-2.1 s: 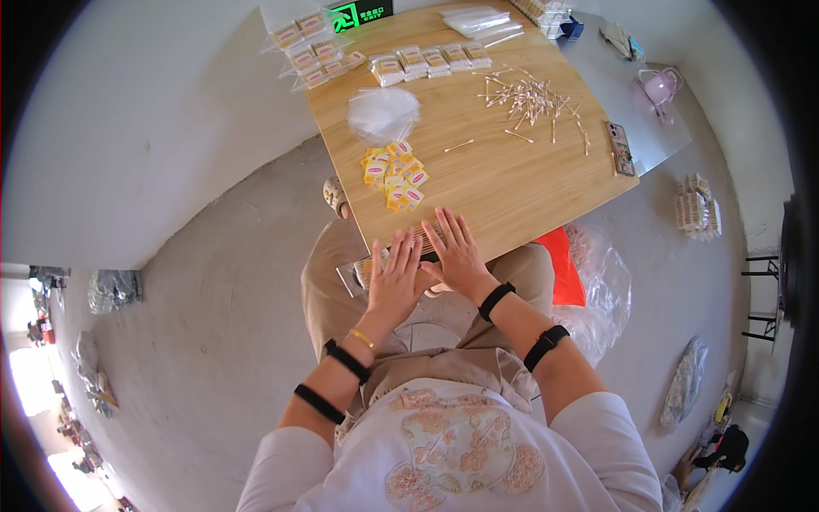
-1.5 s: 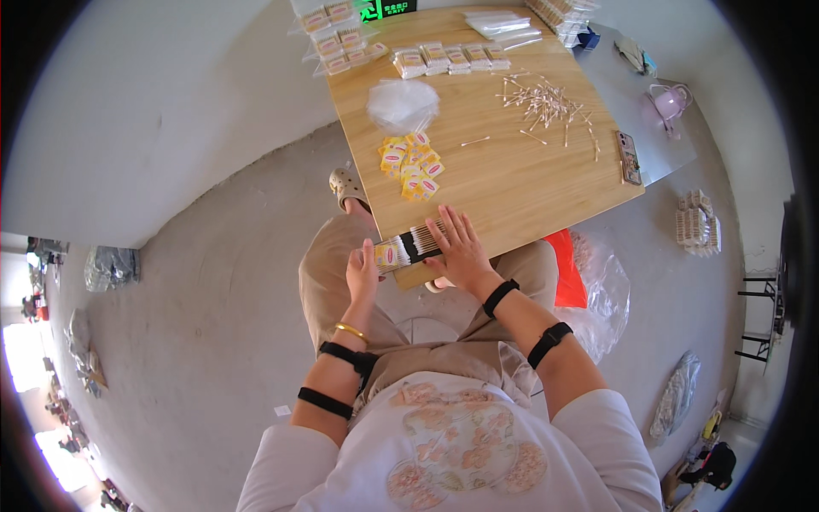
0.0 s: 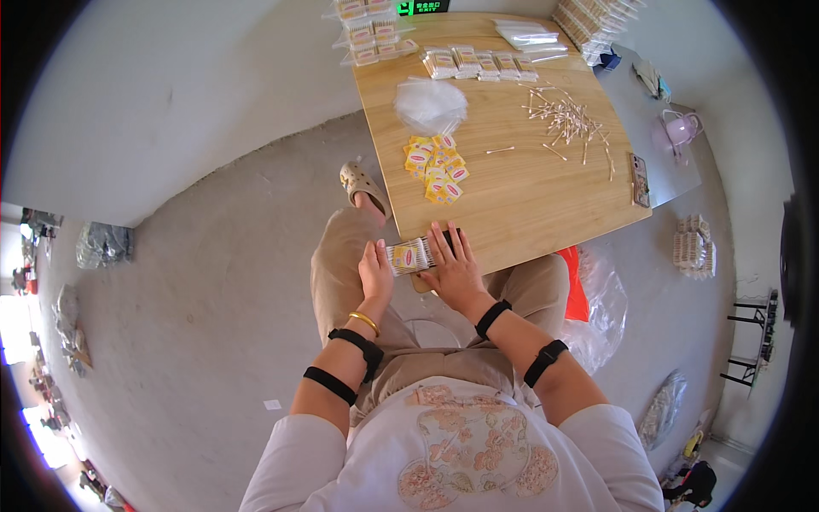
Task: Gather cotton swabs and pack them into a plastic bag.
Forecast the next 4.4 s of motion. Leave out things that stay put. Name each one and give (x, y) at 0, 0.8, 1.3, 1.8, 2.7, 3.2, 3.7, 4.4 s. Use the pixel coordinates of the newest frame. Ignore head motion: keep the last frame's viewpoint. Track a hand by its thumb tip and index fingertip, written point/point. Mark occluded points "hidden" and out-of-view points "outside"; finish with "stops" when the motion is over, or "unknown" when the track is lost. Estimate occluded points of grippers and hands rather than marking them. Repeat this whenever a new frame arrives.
bunch of cotton swabs: (420, 253) (409, 254) (408, 250) (400, 253) (400, 254) (401, 255) (399, 256) (372, 264)
small clear plastic bag with yellow label: (406, 257) (404, 254) (406, 250) (400, 253) (399, 255) (400, 255) (398, 257) (372, 265)
left hand: (378, 240)/(379, 253) (368, 239)/(380, 250) (408, 246)/(403, 247) (406, 245)/(400, 247) (405, 254)/(396, 254) (406, 262)/(399, 256) (406, 266)/(400, 255) (370, 261)/(373, 259)
right hand: (419, 275)/(431, 231) (429, 263)/(436, 224) (430, 249)/(424, 231) (433, 252)/(423, 239) (433, 256)/(420, 247) (432, 255)/(421, 250) (428, 257)/(418, 252) (406, 267)/(393, 257)

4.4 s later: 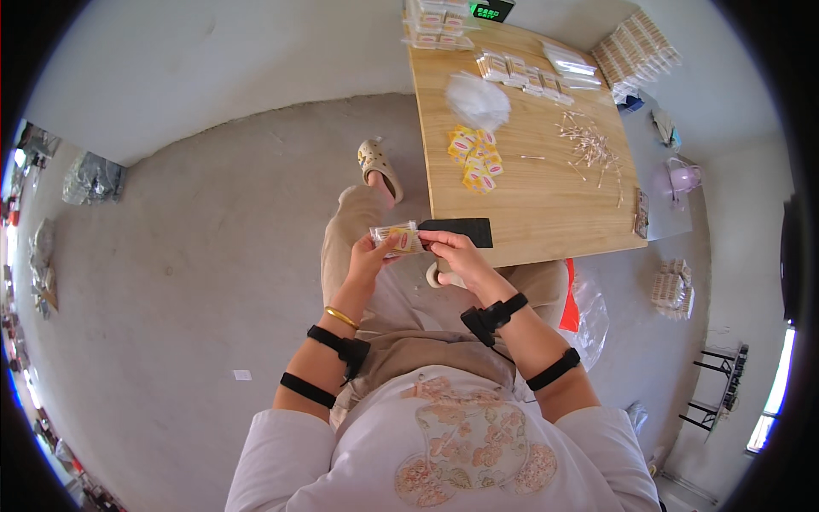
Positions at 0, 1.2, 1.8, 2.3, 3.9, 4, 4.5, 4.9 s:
bunch of cotton swabs: (397, 239) (463, 312) (509, 339) (535, 345) (544, 359) stops
small clear plastic bag with yellow label: (397, 239) (463, 312) (509, 339) (535, 345) (544, 359) stops
left hand: (396, 235)/(396, 234) (441, 304)/(445, 285) (513, 360)/(506, 323) (538, 370)/(530, 345) (556, 390)/(560, 330) (556, 389)/(560, 330) (554, 384)/(553, 329) (555, 380)/(550, 333)
right hand: (431, 248)/(419, 237) (490, 343)/(492, 298) (552, 354)/(541, 323) (565, 353)/(552, 331) (573, 371)/(587, 364) stops

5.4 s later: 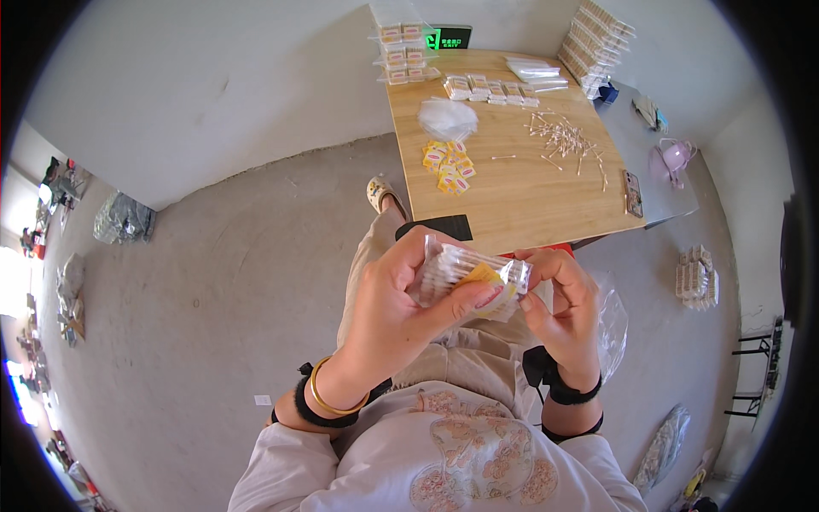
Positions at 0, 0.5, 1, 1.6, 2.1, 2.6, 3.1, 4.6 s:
bunch of cotton swabs: (472, 276) (473, 275) (448, 225) (477, 263) (479, 307) (489, 313) (484, 295) (467, 279)
small clear plastic bag with yellow label: (472, 276) (473, 275) (448, 225) (477, 263) (479, 307) (489, 313) (484, 297) (466, 281)
left hand: (487, 291)/(464, 264) (484, 282)/(468, 255) (444, 235)/(444, 217) (456, 276)/(461, 245) (473, 299)/(487, 274) (468, 320)/(487, 283) (485, 309)/(496, 266) (487, 305)/(502, 274)
right hand: (519, 298)/(528, 289) (510, 285)/(523, 279) (486, 266)/(488, 220) (483, 278)/(482, 249) (497, 314)/(492, 282) (501, 318)/(499, 290) (498, 312)/(507, 278) (488, 296)/(476, 275)

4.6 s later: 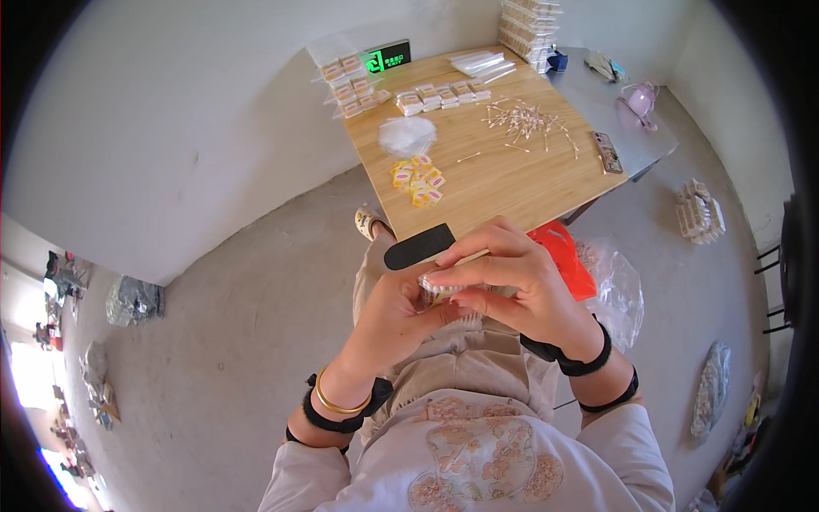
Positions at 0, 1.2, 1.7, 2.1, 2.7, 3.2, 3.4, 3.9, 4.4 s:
bunch of cotton swabs: (436, 287) (442, 287) (450, 291) (458, 256) (456, 243) (441, 230) hidden hidden hidden
small clear plastic bag with yellow label: (436, 289) (442, 287) (450, 291) (458, 255) (456, 240) (442, 228) (438, 232) (439, 244) (437, 240)
left hand: (465, 306)/(472, 273) (467, 300)/(468, 278) (467, 294)/(465, 271) (449, 265)/(443, 245) (435, 225)/(435, 228) (434, 217)/(431, 223) (436, 223)/(429, 227) (438, 239)/(428, 243) (435, 232)/(427, 234)
right hand: (460, 297)/(438, 282) (474, 291)/(472, 286) (480, 285)/(477, 273) (484, 246)/(477, 239) (469, 220)/(468, 218) (453, 214)/(456, 216) (444, 224)/(453, 227) (447, 239)/(459, 244) (441, 234)/(452, 239)

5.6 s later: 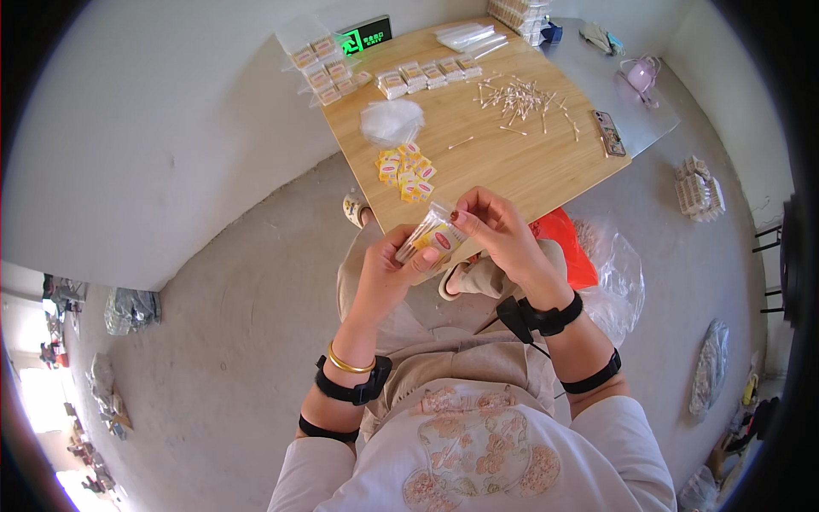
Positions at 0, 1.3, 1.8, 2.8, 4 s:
bunch of cotton swabs: (430, 241) (459, 248) (464, 269) (473, 280) (459, 329)
small clear plastic bag with yellow label: (431, 238) (459, 248) (464, 269) (473, 280) (459, 329)
left hand: (437, 246)/(438, 243) (482, 265)/(443, 193) (470, 274)/(446, 192) (461, 319)/(443, 263) (484, 339)/(475, 299)
right hand: (449, 218)/(451, 219) (495, 195)/(469, 215) (487, 211)/(449, 197) (481, 278)/(483, 256) (459, 286)/(469, 274)

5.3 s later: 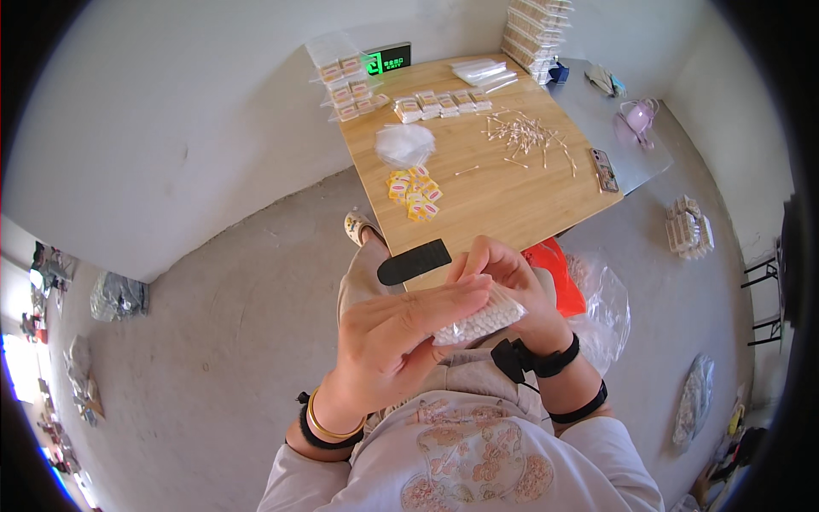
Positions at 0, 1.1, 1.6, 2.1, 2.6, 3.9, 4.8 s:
bunch of cotton swabs: (479, 317) (445, 281) (466, 324) (480, 328) (488, 344) (482, 345) (474, 340)
small clear plastic bag with yellow label: (479, 317) (445, 281) (466, 324) (480, 328) (488, 344) (482, 345) (474, 340)
left hand: (464, 336)/(472, 303) (457, 301)/(427, 238) (464, 332)/(463, 283) (456, 350)/(456, 321) (464, 355)/(466, 343) (456, 366)/(462, 342) (453, 360)/(452, 340)
right hand: (471, 290)/(471, 280) (469, 304)/(462, 289) (478, 336)/(474, 275) (482, 354)/(481, 318) (485, 366)/(487, 334) (483, 370)/(489, 337) (484, 363)/(488, 323)

